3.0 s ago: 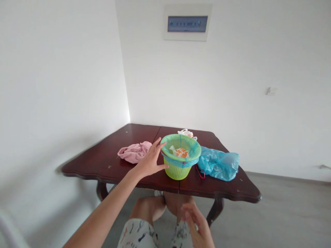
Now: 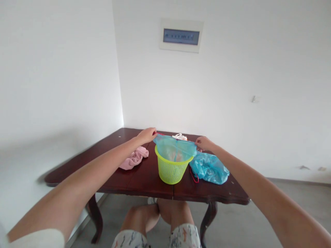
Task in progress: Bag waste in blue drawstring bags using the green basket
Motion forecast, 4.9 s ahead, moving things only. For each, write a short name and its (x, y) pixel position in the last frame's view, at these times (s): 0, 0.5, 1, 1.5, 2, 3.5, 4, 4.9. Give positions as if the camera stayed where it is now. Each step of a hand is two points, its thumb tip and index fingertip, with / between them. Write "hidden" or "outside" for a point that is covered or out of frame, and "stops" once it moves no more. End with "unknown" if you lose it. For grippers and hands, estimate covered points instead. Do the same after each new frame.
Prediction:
blue drawstring bag with waste: (175, 148) (174, 148) (173, 159) (174, 156) (175, 142) (184, 154) (178, 163) (178, 152)
left hand: (158, 134)/(156, 135) (161, 126)/(160, 125) (164, 184)/(165, 168) (147, 150)/(153, 141) (142, 121)/(143, 114) (190, 154)/(189, 128) (188, 137)/(187, 155) (180, 132)/(185, 143)
right hand: (194, 143)/(196, 146) (196, 142)/(193, 144) (182, 158)/(185, 157) (198, 140)/(197, 148) (206, 130)/(209, 121) (193, 143)/(191, 148) (188, 144)/(187, 151) (178, 165)/(180, 169)

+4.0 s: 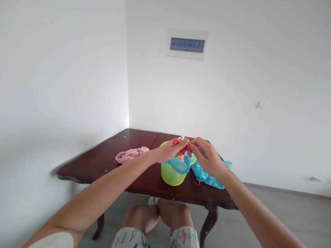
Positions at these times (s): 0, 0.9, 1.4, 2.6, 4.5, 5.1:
blue drawstring bag with waste: (180, 162) (181, 153) (182, 168) (178, 157) (161, 127) (163, 138)
left hand: (191, 139)/(189, 156) (183, 134)/(188, 144) (192, 160)/(208, 155) (182, 174)/(191, 163) (158, 128)/(162, 128) unknown
right hand: (190, 145)/(189, 152) (181, 164)/(182, 168) (185, 149)/(181, 149) unknown

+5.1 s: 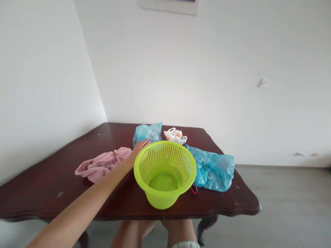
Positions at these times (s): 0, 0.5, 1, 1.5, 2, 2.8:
empty blue drawstring bag: (213, 170) (213, 170) (216, 187) outside outside outside

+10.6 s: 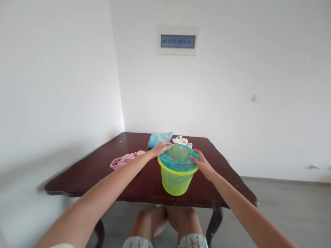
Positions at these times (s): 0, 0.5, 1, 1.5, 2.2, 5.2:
empty blue drawstring bag: (178, 157) (179, 160) (178, 161) (176, 160) (176, 160) (179, 164)
left hand: (172, 145)/(173, 147) (162, 155)/(160, 158) (156, 171)/(156, 170) (158, 177)/(155, 167) (165, 186)/(166, 179) (177, 180)/(174, 177)
right hand: (190, 156)/(192, 149) (202, 166)/(201, 161) (195, 183)/(194, 185) (197, 184)/(201, 173) (195, 185)/(193, 178) (176, 163)/(176, 168)

